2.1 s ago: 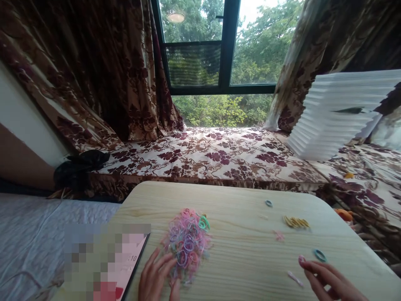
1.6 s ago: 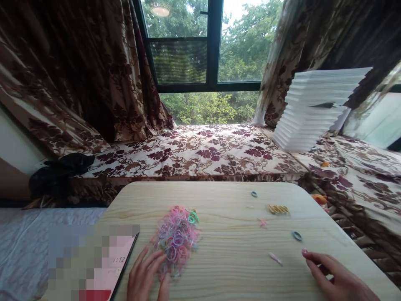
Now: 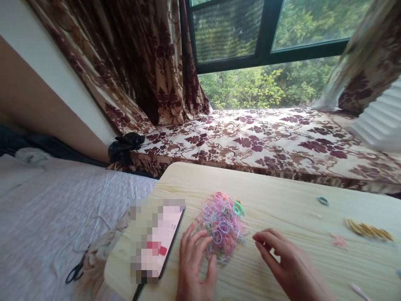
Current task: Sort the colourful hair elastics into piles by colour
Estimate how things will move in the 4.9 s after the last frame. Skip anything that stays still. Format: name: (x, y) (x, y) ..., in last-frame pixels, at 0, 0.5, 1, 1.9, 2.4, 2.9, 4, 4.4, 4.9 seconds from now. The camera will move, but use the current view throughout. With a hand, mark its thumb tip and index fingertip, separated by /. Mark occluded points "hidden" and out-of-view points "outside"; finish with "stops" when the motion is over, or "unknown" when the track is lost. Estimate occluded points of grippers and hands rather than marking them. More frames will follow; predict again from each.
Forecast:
thin pink elastic: hidden (245, 229) (257, 240) outside outside outside (364, 294) stops
right hand: (255, 240)/(252, 243) (250, 231)/(247, 235) (257, 236)/(259, 248) outside (396, 298)/outside outside (277, 271)/(271, 266) (247, 224)/(239, 222) (240, 210)/(238, 214)

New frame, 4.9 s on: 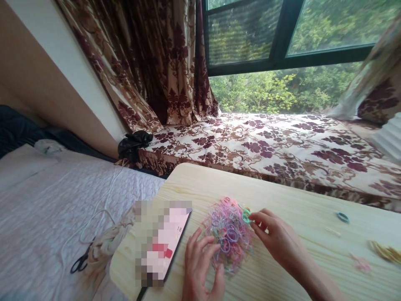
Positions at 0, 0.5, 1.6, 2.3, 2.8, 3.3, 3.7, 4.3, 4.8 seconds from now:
mint green hair tie: (247, 217) (248, 216) (350, 266) (313, 266) (313, 266) (313, 266) (313, 266) (313, 266) outside
blue-grey hair tie: outside outside outside outside outside outside (352, 221) stops
right hand: (252, 219)/(248, 223) (249, 219)/(247, 226) (357, 269)/(355, 271) (356, 280)/(345, 276) outside outside (346, 219)/(349, 218) (318, 260)/(322, 272) outside

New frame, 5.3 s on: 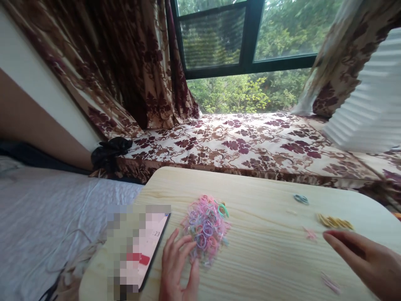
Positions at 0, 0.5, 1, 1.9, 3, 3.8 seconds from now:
green hair tie: (223, 210) (223, 210) (222, 209) (255, 230) hidden hidden
right hand: (325, 234)/(323, 237) (233, 218)/(233, 225) (225, 206)/(225, 213) (254, 224)/(252, 227) unknown

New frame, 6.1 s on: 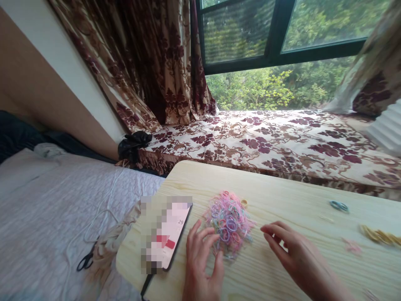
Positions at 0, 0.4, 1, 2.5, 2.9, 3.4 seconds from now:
lavender hair tie: (231, 225) (231, 224) (234, 224) hidden outside outside
right hand: (263, 231)/(259, 236) (239, 230)/(233, 233) (237, 225)/(235, 232) unknown

